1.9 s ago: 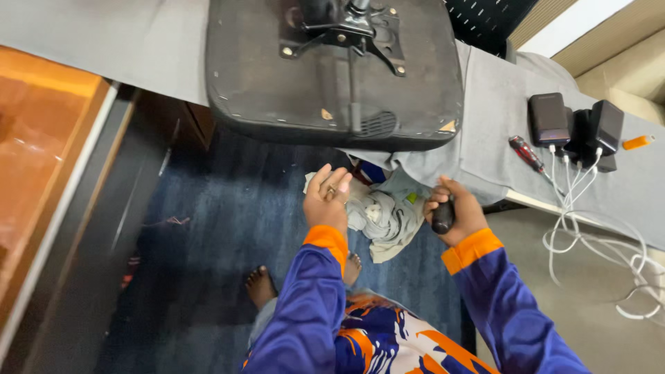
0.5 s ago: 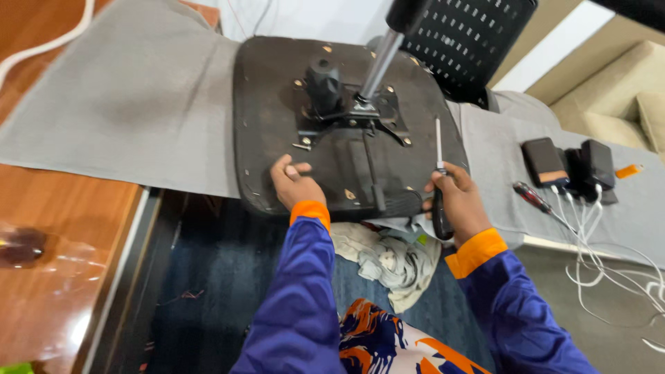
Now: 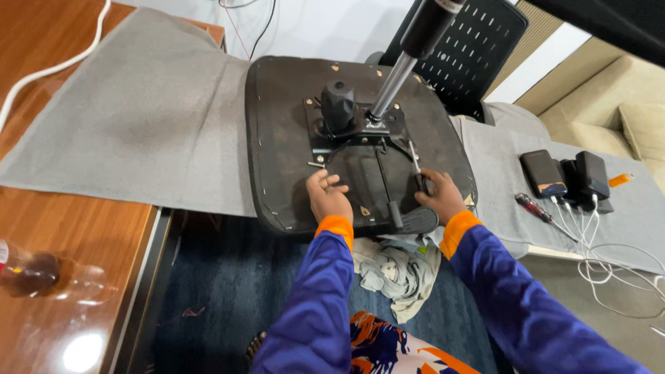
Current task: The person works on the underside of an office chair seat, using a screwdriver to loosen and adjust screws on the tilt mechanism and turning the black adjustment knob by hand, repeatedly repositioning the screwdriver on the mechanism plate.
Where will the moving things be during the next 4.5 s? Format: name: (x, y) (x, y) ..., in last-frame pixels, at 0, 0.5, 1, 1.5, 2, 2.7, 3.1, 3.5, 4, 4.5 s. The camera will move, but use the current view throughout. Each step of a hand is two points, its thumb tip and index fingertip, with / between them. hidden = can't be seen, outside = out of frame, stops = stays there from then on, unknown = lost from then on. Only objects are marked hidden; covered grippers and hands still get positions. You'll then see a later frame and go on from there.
small metal screw: hidden hidden (372, 198) (382, 200) (380, 199) (372, 208) stops
left hand: (330, 189)/(324, 170) (346, 180)/(334, 176) (362, 182)/(366, 177) (366, 186)/(375, 177) (370, 234)/(374, 206) (365, 227)/(370, 210) (358, 220)/(365, 210) stops
right hand: (416, 197)/(423, 172) (415, 180)/(424, 162) (429, 175)/(435, 157) (377, 205)/(370, 191) (388, 201)/(381, 196) (376, 209)/(370, 205) (377, 214)/(372, 210) (371, 211)/(366, 207) (370, 207)/(370, 203) (372, 209)/(373, 203)

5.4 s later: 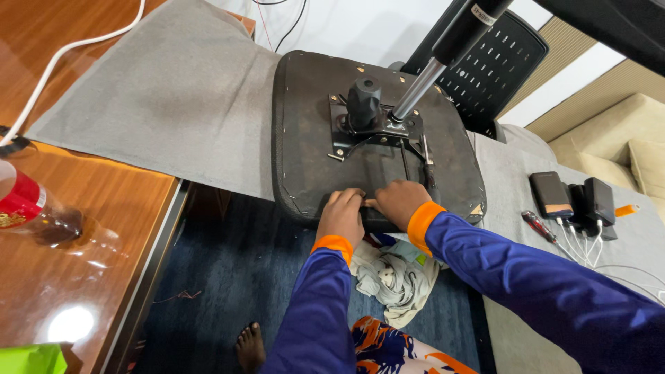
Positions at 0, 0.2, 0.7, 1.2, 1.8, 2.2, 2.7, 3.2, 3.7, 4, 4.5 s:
black-handled screwdriver: (428, 170) (428, 170) (428, 170) (428, 170) (428, 170) (428, 170) (425, 169) (502, 174) (466, 172) (449, 174) (446, 178)
left hand: (356, 210)/(362, 198) (357, 209)/(362, 202) (356, 209)/(360, 202) (355, 209)/(361, 198) (389, 212)/(383, 202) (377, 207)/(382, 199) (385, 209)/(379, 198) (387, 209)/(386, 202) (387, 204)/(388, 199) (386, 202)/(388, 197) (388, 208)/(389, 201)
right hand: (368, 205)/(386, 201) (379, 212)/(376, 197) (379, 208)/(377, 198) (373, 208)/(387, 205) (430, 178)/(449, 159) (443, 176)/(445, 173) (412, 189)/(435, 173) (518, 165)/(544, 157) (488, 157)/(514, 130) (467, 161)/(490, 137) (457, 167)/(478, 142)

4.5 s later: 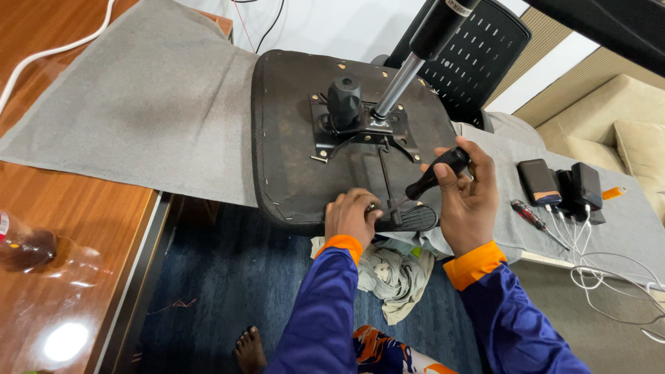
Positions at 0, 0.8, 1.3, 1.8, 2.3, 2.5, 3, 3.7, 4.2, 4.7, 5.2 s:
black-handled screwdriver: (424, 184) (420, 180) (418, 178) (403, 175) (402, 174) (418, 167) (417, 168) (410, 163) (417, 164) (418, 169) (410, 168)
left hand: (373, 211)/(375, 203) (371, 215)/(371, 203) (370, 210)/(370, 203) (373, 213)/(369, 202) (400, 204)/(379, 164) (415, 183)/(414, 153) (413, 187)/(409, 154) (413, 177)/(404, 137) (418, 192)/(409, 147) (412, 193)/(410, 155) (410, 184)/(405, 153)
right hand: (439, 169)/(459, 142) (441, 159)/(463, 133) (430, 167)/(454, 140) (415, 160)/(435, 132) (403, 162)/(440, 140) (411, 156)/(443, 143) (411, 173)/(421, 145) (421, 167)/(423, 130) (415, 171)/(424, 135) (411, 179)/(421, 144) (412, 178)/(420, 141)

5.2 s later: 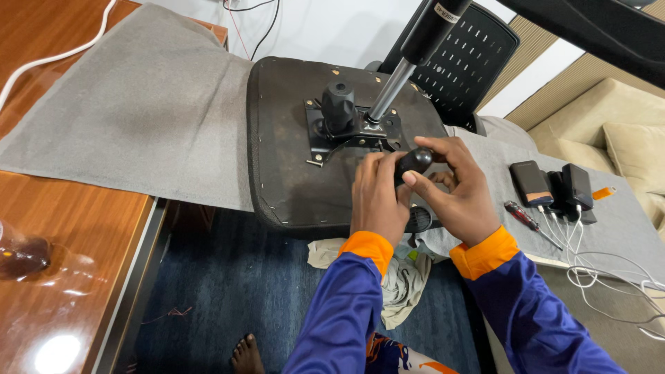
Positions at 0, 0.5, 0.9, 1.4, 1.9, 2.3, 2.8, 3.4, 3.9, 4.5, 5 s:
black-handled screwdriver: (407, 167) (415, 168) (415, 166) (415, 167) (417, 166) (416, 164) (420, 165) (427, 170) (417, 167) (413, 162) (472, 209)
left hand: (407, 185)/(403, 154) (419, 192)/(412, 153) (419, 192)/(411, 149) (415, 188)/(412, 148) (417, 183)/(412, 152) (415, 184)/(411, 148) (417, 185)/(415, 147) (422, 199)/(420, 158) (414, 187)/(411, 154) (405, 181)/(406, 157) (377, 209)/(372, 202)
right hand: (409, 178)/(417, 142) (410, 178)/(418, 142) (414, 174)/(424, 140) (411, 177)/(423, 139) (417, 176)/(426, 137) (416, 177)/(426, 139) (424, 179)/(432, 144) (418, 180)/(431, 145) (416, 178)/(427, 139) (418, 172)/(428, 134) (494, 164)/(486, 168)

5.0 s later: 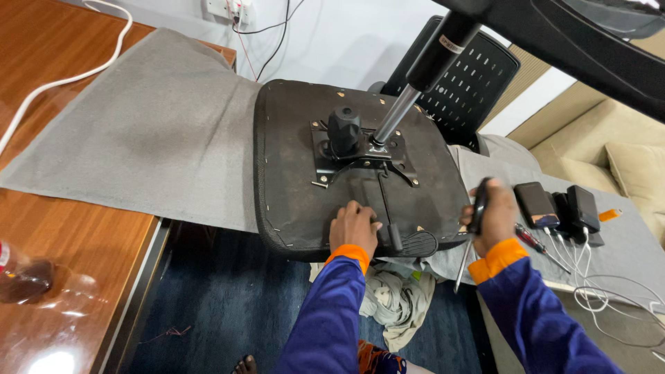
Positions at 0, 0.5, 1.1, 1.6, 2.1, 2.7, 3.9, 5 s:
black-handled screwdriver: (474, 226) (449, 235) (442, 230) (443, 232) (442, 236) (443, 235) (443, 235) (474, 201)
left hand: (379, 225)/(374, 217) (372, 222)/(371, 218) (367, 229)/(369, 215) (375, 225)/(365, 209) (366, 222)/(367, 212) (369, 226)/(362, 205) stops
right hand: (495, 182)/(487, 186) (452, 199)/(437, 204) (450, 190)/(431, 196) (449, 195)/(430, 201) (448, 196)/(430, 202) (448, 196)/(430, 201) (448, 196)/(431, 202) (479, 155)/(481, 137)

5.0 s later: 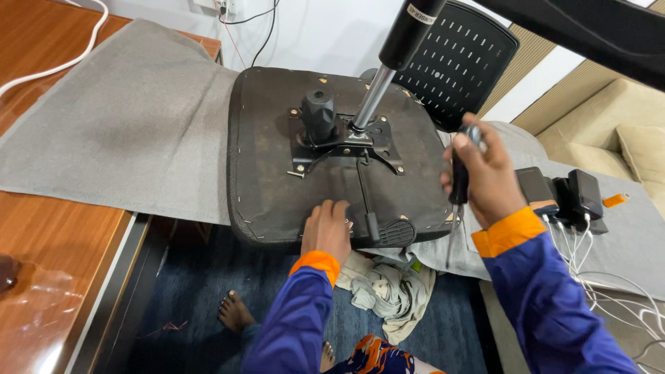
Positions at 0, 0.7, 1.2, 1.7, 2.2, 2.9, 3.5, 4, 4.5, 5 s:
black-handled screwdriver: (458, 192) (379, 183) (373, 186) (383, 184) (367, 185) (382, 179) (386, 180) (380, 176) (381, 185) (382, 181)
left hand: (350, 225)/(345, 203) (349, 226)/(343, 220) (348, 224)/(344, 217) (350, 222)/(346, 218) (354, 226)/(344, 207) (394, 200)/(370, 158) (388, 198)/(376, 164) (390, 185)/(375, 154) (387, 195)/(377, 163) (400, 205)/(371, 167)
right hand: (460, 141)/(465, 122) (386, 167)/(404, 142) (378, 174)/(396, 146) (389, 172)/(404, 139) (364, 179)/(370, 149) (385, 187)/(377, 157) (386, 193)/(383, 166) (391, 185)/(374, 155) (386, 190)/(368, 171) (379, 194)/(377, 168)

